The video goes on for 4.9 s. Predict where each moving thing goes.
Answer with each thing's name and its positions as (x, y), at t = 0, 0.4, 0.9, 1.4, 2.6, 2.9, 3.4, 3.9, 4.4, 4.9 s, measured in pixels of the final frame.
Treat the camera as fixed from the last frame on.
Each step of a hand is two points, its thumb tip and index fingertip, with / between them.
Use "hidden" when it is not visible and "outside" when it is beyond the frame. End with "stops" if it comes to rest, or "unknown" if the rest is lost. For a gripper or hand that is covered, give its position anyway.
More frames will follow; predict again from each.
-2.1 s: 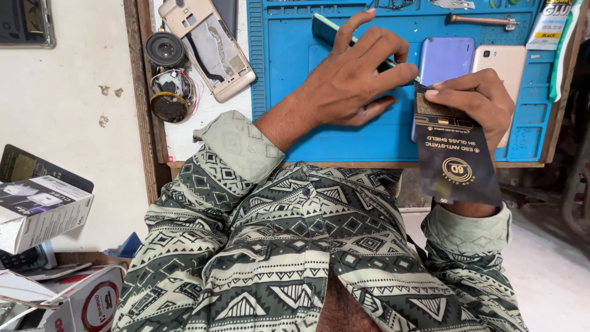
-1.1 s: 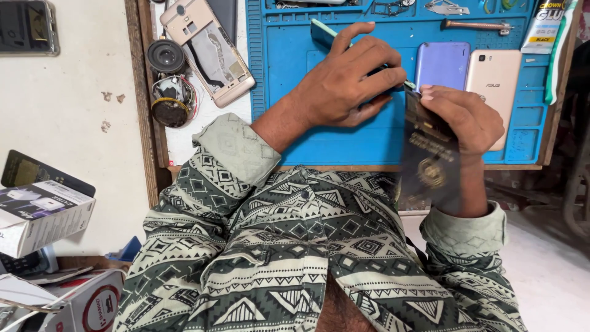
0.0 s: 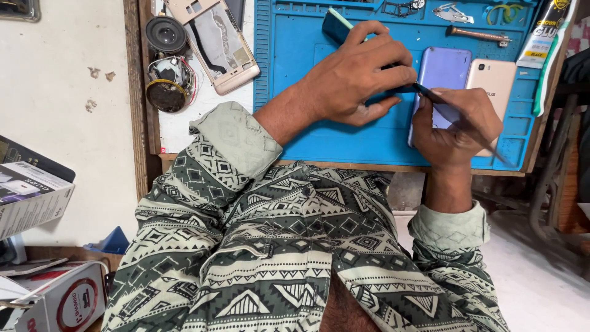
mint green Sony smartphone: (371, 53) (380, 90) (409, 114) (426, 80) (365, 71) (374, 56) (413, 38) (420, 26) (413, 41) (414, 45)
black screen protector card with gold print: (463, 122) (474, 142) (505, 148) (521, 134) (451, 111) (459, 99) (507, 80) (526, 74) (515, 90) (517, 104)
left hand: (390, 100)/(413, 78) (398, 134)/(417, 122) (416, 152)/(437, 140) (433, 118)/(459, 101) (378, 110)/(393, 94) (387, 98)/(409, 76) (428, 80)/(451, 55) (431, 72)/(457, 45) (426, 84)/(450, 54) (426, 86)/(448, 63)
right hand: (426, 92)/(438, 94) (431, 128)/(442, 125) (451, 145)/(462, 138) (470, 111)/(482, 110) (416, 104)/(423, 102) (426, 90)/(433, 92) (461, 78)/(473, 72) (475, 72)/(487, 65) (462, 77)/(473, 75) (457, 87)/(470, 83)

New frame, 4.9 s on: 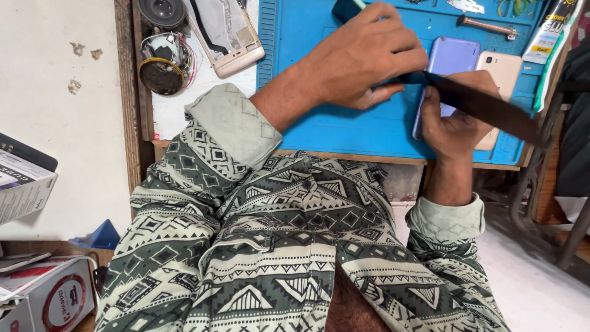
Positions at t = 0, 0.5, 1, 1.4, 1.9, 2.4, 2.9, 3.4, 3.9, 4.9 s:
mint green Sony smartphone: (383, 42) (372, 76) (376, 84) (385, 83) (347, 112) (348, 111) (345, 114) (345, 110) (340, 113) (337, 117)
black screen protector card with gold print: (486, 109) (418, 151) (391, 162) (419, 159) (486, 98) (489, 67) (477, 139) (481, 117) (477, 138) (447, 146)
left hand: (395, 87)/(417, 64) (380, 96)/(382, 74) (356, 114)/(404, 53) (370, 115)/(404, 48) (383, 120)/(365, 126) (383, 106)/(369, 121) (382, 123)/(343, 125) (379, 122)/(343, 124) (374, 125)/(347, 125) (369, 130)/(350, 128)
right hand: (428, 88)/(441, 84) (401, 108)/(419, 109) (393, 123)/(407, 128) (410, 115)/(440, 104) (420, 117)/(431, 103) (419, 109)/(423, 100) (405, 109)/(421, 103) (423, 107)/(430, 103) (407, 105)/(419, 106) (394, 114)/(403, 115)

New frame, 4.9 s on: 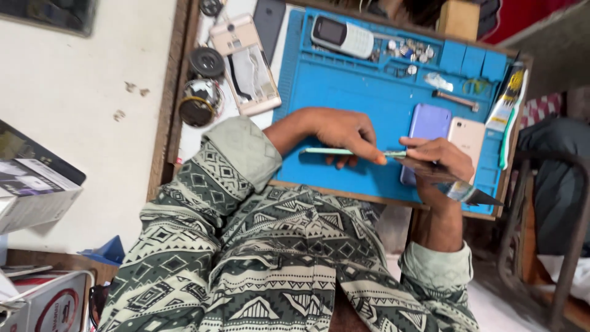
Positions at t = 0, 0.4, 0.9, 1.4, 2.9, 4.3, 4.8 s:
mint green Sony smartphone: (353, 152) (350, 145) (351, 145) (348, 143) (348, 143) (348, 141) (350, 137)
black screen protector card with gold print: (452, 183) (446, 162) (450, 158) (445, 160) (450, 153) (458, 149) (461, 139)
left hand: (383, 164)/(363, 164) (379, 157)/(360, 160) (379, 156)/(359, 157) (377, 154)/(351, 156) (381, 147)/(355, 154) (380, 140)/(361, 153) (373, 141)/(357, 153)
right hand: (403, 154)/(411, 154) (403, 148)/(405, 147) (400, 147)/(402, 148) (397, 148)/(399, 139) (394, 149)/(399, 147) (400, 150)/(407, 145) (407, 145)/(407, 144)

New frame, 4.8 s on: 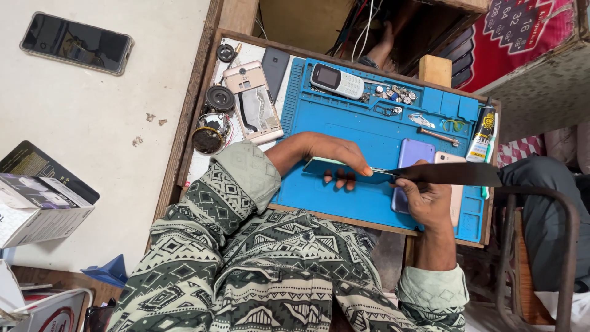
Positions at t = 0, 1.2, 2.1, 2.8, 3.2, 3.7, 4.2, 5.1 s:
black screen protector card with gold print: (446, 174) (432, 171) (432, 165) (426, 183) (427, 182) (432, 181) (432, 181) (424, 183)
right hand: (399, 179)/(399, 178) (392, 177)/(397, 172) (398, 177)/(403, 171) (390, 178)/(394, 176) (388, 179)/(390, 176) (387, 180)/(387, 175) (386, 181)/(388, 177) (391, 182)/(390, 175)

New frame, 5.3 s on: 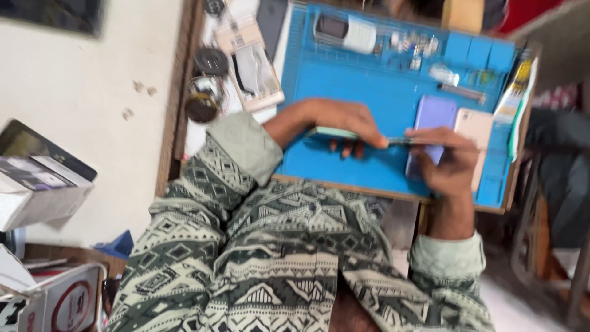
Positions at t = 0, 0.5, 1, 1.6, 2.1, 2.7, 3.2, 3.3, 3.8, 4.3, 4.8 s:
mint green Sony smartphone: (355, 137) (354, 137) (347, 136) (399, 90) (380, 84) (384, 89) (379, 90) (375, 88) (374, 93) stops
black screen protector card with gold print: (442, 144) (464, 140) (463, 146) (489, 106) (462, 109) (464, 134) (448, 131) (442, 119) (440, 122) stops
left hand: (383, 144)/(364, 155) (379, 138)/(363, 152) (374, 136)/(361, 152) (341, 42)/(389, 74) (364, 60)/(398, 57) (384, 66)/(412, 80) (386, 67)/(408, 76) (378, 60)/(402, 70) (380, 77)/(401, 82) (378, 83)/(400, 78) (377, 81)/(398, 77)
right hand: (413, 147)/(416, 141) (414, 144)/(415, 141) (406, 147)/(412, 144) (449, 125)/(445, 112) (425, 119)/(413, 108) (405, 132)/(401, 127) (399, 141)/(408, 122) (409, 134)/(421, 107) (403, 127)/(420, 108) (401, 128)/(419, 108) (399, 127)/(415, 113)

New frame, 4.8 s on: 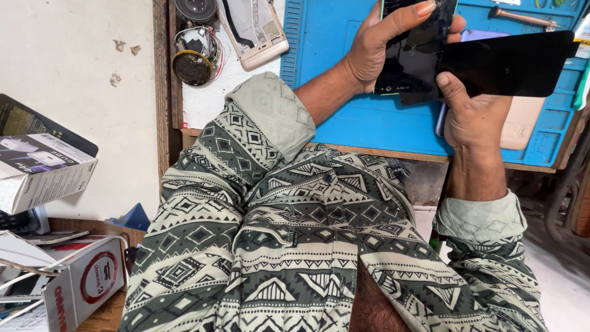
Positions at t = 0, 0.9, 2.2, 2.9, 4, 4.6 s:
mint green Sony smartphone: (412, 37) (410, 29) (408, 31) (408, 32) (410, 24) (408, 1)
black screen protector card with gold print: (493, 66) (497, 47) (494, 50) (493, 50) (488, 47) (485, 35)
left hand: (418, 15)/(447, 5) (403, 0)/outside outside/(442, 2) outside/(442, 0) outside outside
right hand: (441, 74)/(463, 54) (449, 66)/(463, 40) (444, 70)/(465, 40) (444, 71)/(470, 34) (441, 70)/(460, 43) (460, 57)/(456, 40)

